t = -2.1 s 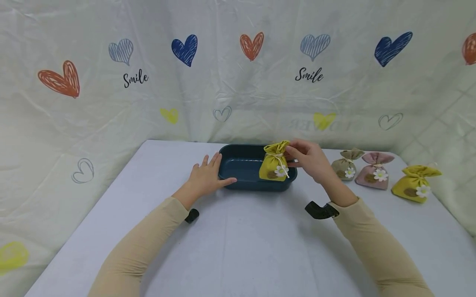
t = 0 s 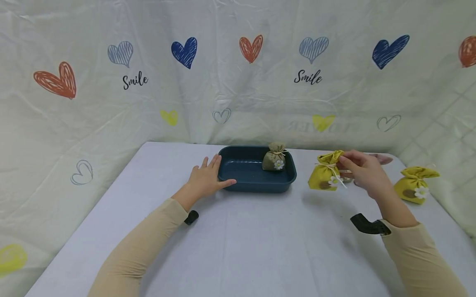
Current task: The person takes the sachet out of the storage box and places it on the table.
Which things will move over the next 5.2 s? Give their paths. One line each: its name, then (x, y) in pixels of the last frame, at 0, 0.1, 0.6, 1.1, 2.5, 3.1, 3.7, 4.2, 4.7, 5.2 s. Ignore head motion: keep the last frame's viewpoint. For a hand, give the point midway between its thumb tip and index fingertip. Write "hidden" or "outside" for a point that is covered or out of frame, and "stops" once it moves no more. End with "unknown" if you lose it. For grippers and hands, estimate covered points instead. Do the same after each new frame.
yellow sachet with flower: (325, 173) (327, 174) (337, 177) (342, 181) (363, 191) (362, 191) (362, 192) (361, 191) (356, 188) (356, 188)
right hand: (345, 159) (346, 159) (357, 163) (364, 169) (382, 180) (383, 179) (383, 180) (383, 182) (391, 177) (390, 168)

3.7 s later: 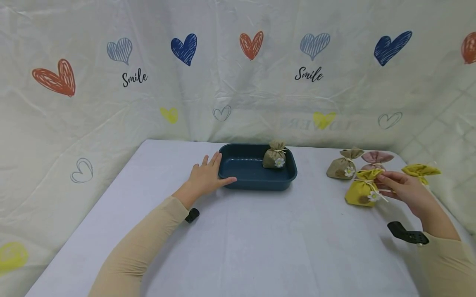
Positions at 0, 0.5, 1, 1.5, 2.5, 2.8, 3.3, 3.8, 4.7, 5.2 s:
right hand: (383, 178) (383, 180) (391, 175) (391, 166) (356, 155) (342, 151) (318, 146) (305, 145) (294, 143) (293, 144)

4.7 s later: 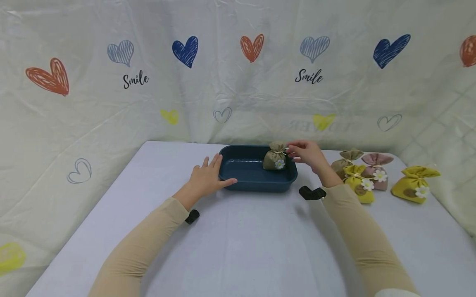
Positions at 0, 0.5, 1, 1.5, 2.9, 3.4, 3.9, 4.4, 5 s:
beige burlap sachet with flower: (275, 158) (275, 158) (275, 158) (275, 158) (279, 151) (285, 150) (296, 153) (308, 159) (326, 164)
right hand: (295, 145) (293, 146) (291, 147) (289, 149) (294, 138) (300, 137) (313, 138) (326, 145) (344, 150)

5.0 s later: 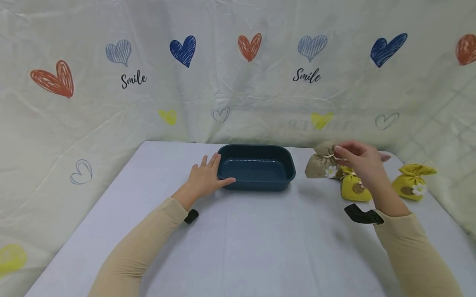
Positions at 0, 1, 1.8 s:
beige burlap sachet with flower: (323, 163) (359, 166) (379, 173)
right hand: (342, 149) (381, 151) (403, 160)

